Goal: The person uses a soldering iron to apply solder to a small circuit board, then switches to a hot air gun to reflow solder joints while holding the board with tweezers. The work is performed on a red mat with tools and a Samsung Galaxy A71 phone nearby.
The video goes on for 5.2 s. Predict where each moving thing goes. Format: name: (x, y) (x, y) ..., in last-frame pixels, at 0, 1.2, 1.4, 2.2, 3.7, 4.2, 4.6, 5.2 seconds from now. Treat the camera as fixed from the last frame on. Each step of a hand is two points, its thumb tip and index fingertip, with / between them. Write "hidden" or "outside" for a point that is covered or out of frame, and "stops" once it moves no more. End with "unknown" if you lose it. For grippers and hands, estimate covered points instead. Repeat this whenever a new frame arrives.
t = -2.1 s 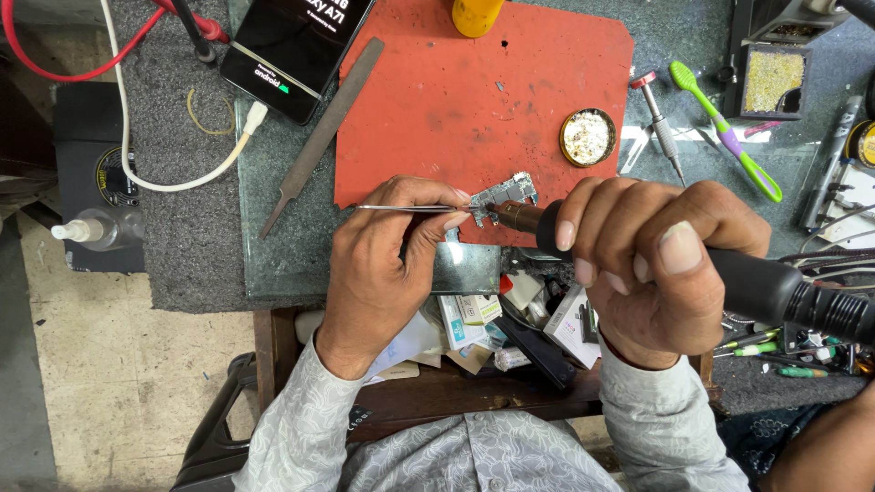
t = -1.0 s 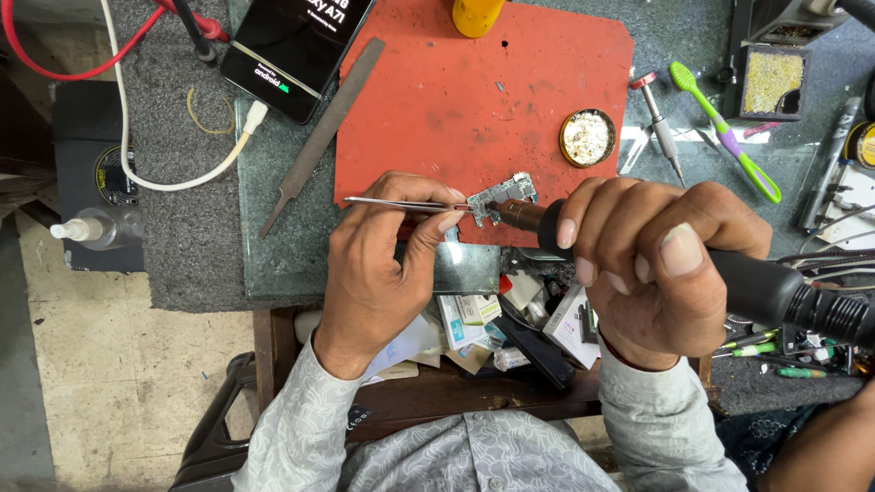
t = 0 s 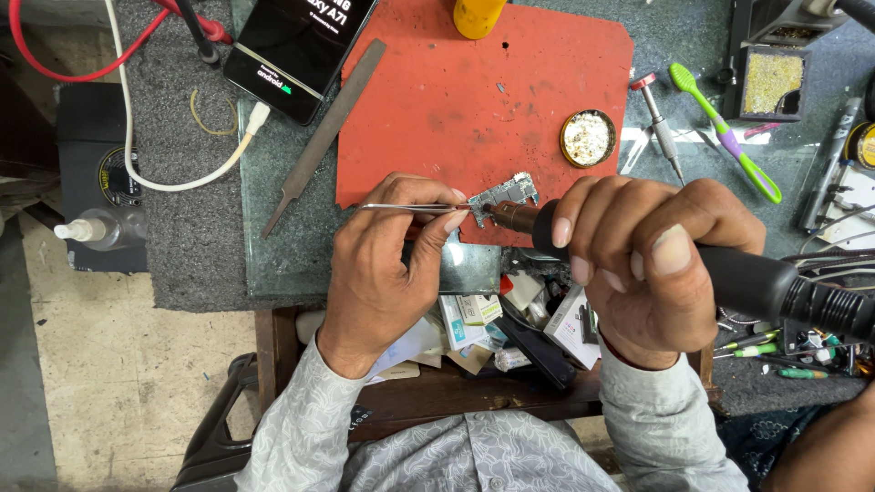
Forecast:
black hot air gun: (725, 277) (722, 283) (737, 284) (735, 292) (720, 289) stops

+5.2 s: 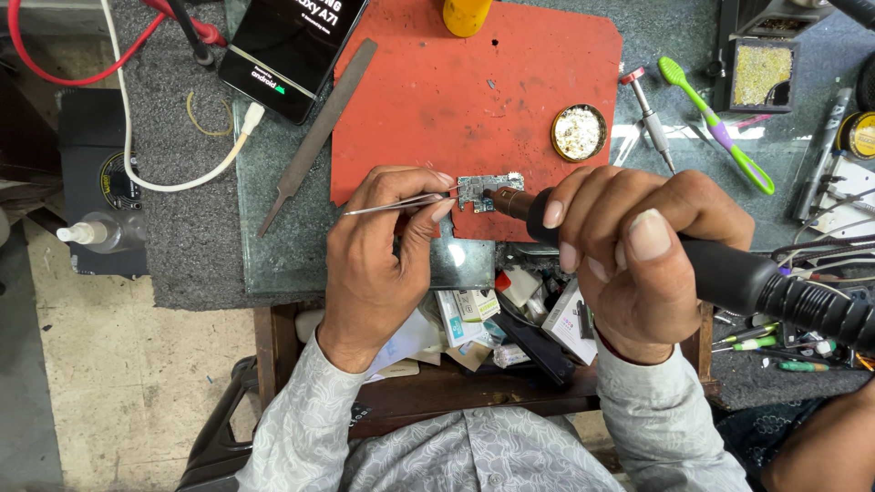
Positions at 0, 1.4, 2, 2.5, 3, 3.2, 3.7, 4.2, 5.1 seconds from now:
right hand: (650, 227)/(635, 257) (657, 222)/(636, 253) (658, 226)/(640, 250) (656, 226)/(630, 253) (654, 237)/(626, 256) (656, 238)/(628, 260) (665, 236)/(636, 255) (668, 237)/(636, 247) (688, 237)/(650, 249)

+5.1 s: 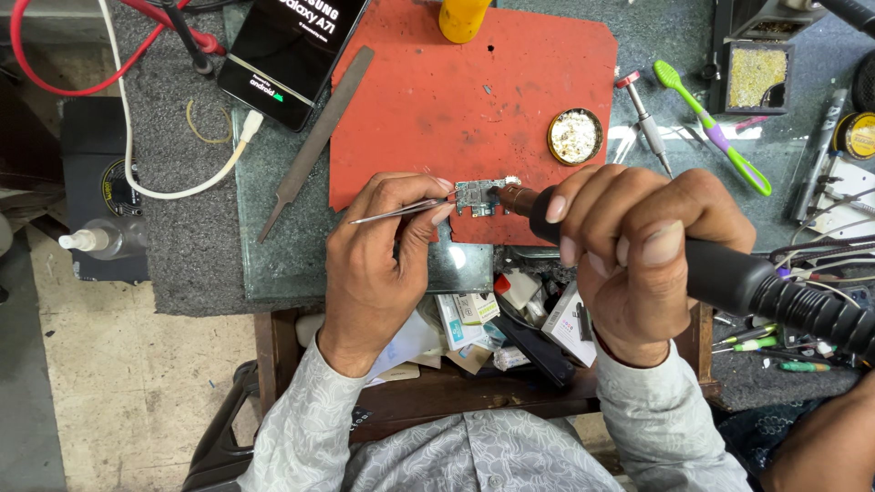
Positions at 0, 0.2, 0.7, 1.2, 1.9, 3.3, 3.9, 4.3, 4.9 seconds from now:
black hot air gun: (700, 271) (714, 268) (718, 264) (726, 272) (728, 275) (740, 277) (734, 278) (735, 272) (731, 270)
metal tweezers: (403, 212) (402, 212) (401, 211) (400, 210) (400, 210) (430, 267) (392, 224) (373, 227) (385, 210)
left hand: (445, 206)/(441, 190) (446, 207)/(441, 190) (447, 206)/(440, 191) (445, 206)/(439, 190) (446, 208)/(439, 194) (448, 213)/(456, 189) (438, 211)/(433, 177) (428, 200)/(426, 165) (433, 203)/(428, 179)
right hand: (670, 236)/(637, 249) (684, 222)/(651, 239) (691, 211)/(653, 237) (694, 223)/(657, 252) (695, 228)/(659, 253) (712, 234)/(666, 249) (718, 233)/(664, 244) (738, 236)/(665, 238) (745, 241)/(667, 231)

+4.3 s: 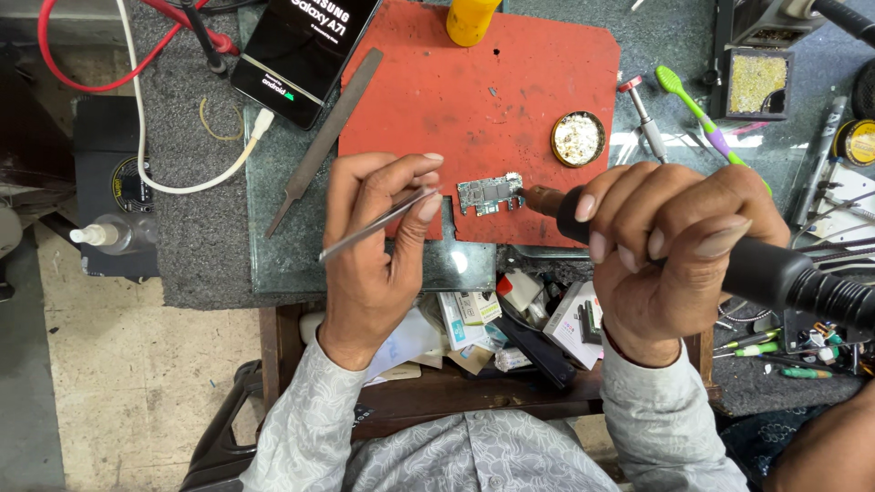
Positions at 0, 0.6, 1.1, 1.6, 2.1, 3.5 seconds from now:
metal tweezers: (380, 223) (392, 207) (387, 177) (372, 179) (369, 174) (390, 182)
left hand: (434, 197)/(433, 163) (439, 201)/(434, 176) (439, 202)/(429, 186) (430, 199)/(419, 187) (423, 192)/(413, 183) (449, 207)/(433, 185)

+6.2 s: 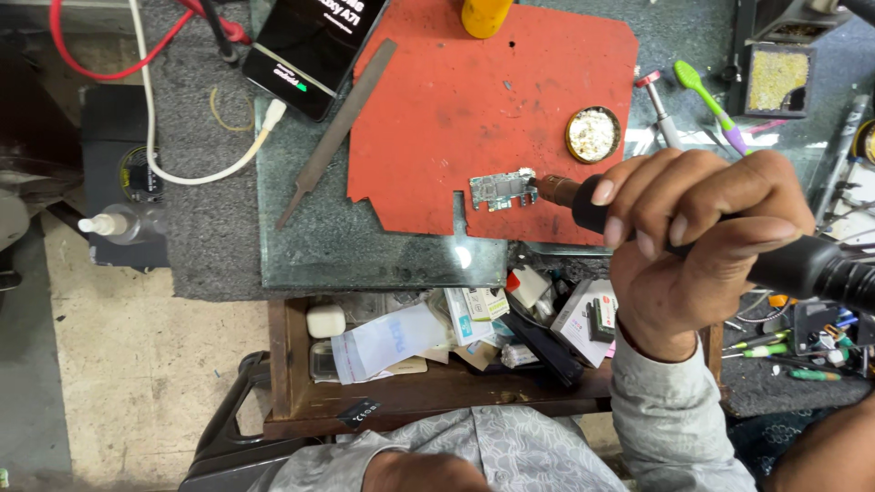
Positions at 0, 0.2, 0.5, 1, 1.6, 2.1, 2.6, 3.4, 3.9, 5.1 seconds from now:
black hot air gun: (766, 258) (772, 265) (775, 267) (760, 261) (756, 265) (747, 264) (732, 262) (726, 269) stops
metal tweezers: hidden hidden (353, 195) (404, 168) (424, 192) (425, 189) stops
right hand: (785, 238)/(685, 222) (792, 244)/(692, 228) (784, 247)/(694, 229) (776, 247)/(684, 227) (770, 252)/(680, 230) (757, 261)/(669, 231) (745, 273)/(658, 233) (733, 288)/(647, 246) stops

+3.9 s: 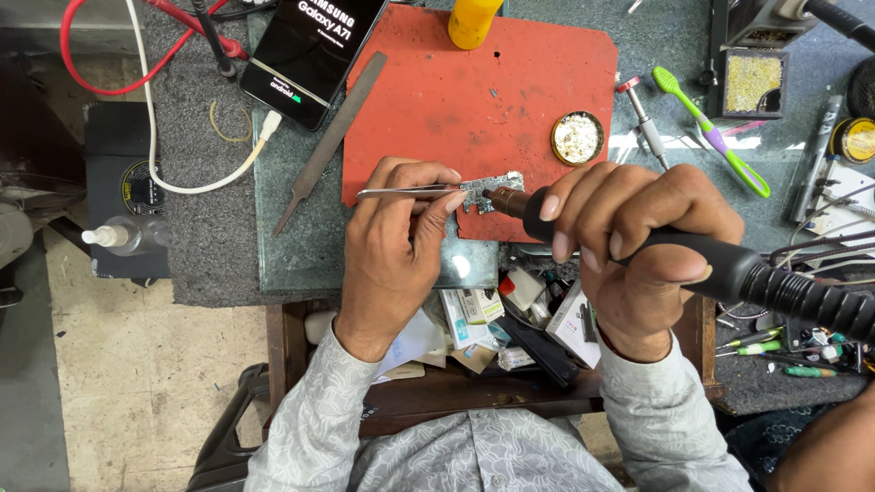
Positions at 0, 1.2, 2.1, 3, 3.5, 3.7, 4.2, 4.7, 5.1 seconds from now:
black hot air gun: (694, 260) (692, 263) (693, 263) (704, 261) (703, 260) (704, 264) (715, 276) (773, 257) (840, 239)
left hand: (460, 197)/(451, 181) (461, 197)/(452, 183) (462, 199)/(452, 183) (456, 196)/(451, 185) (280, 265)/(305, 262) (288, 278)/(313, 276) (293, 300)/(317, 296) (312, 337)/(347, 321) (345, 367)/(404, 323)
right hand: (696, 276)/(623, 242) (694, 273)/(620, 244) (699, 270)/(623, 250) (712, 261)/(632, 241) (715, 260)/(630, 238) (712, 261)/(629, 240) (720, 275)/(633, 250) (754, 224)/(679, 225) (804, 180)/(719, 236)

